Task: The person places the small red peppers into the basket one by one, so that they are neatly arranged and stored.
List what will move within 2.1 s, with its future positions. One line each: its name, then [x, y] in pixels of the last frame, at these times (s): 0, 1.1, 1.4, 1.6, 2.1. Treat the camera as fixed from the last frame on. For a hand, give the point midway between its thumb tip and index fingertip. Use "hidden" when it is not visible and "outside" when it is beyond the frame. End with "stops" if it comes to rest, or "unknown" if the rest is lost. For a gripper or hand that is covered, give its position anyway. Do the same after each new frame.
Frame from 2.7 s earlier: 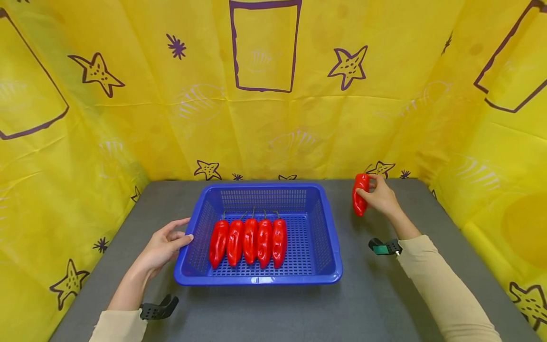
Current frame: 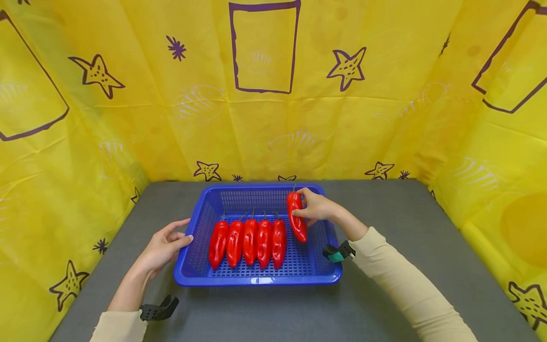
small red pepper: [297, 217] [294, 231] [294, 233] [295, 235] [294, 238]
right hand: [292, 206] [288, 221] [289, 224] [290, 227] [291, 233]

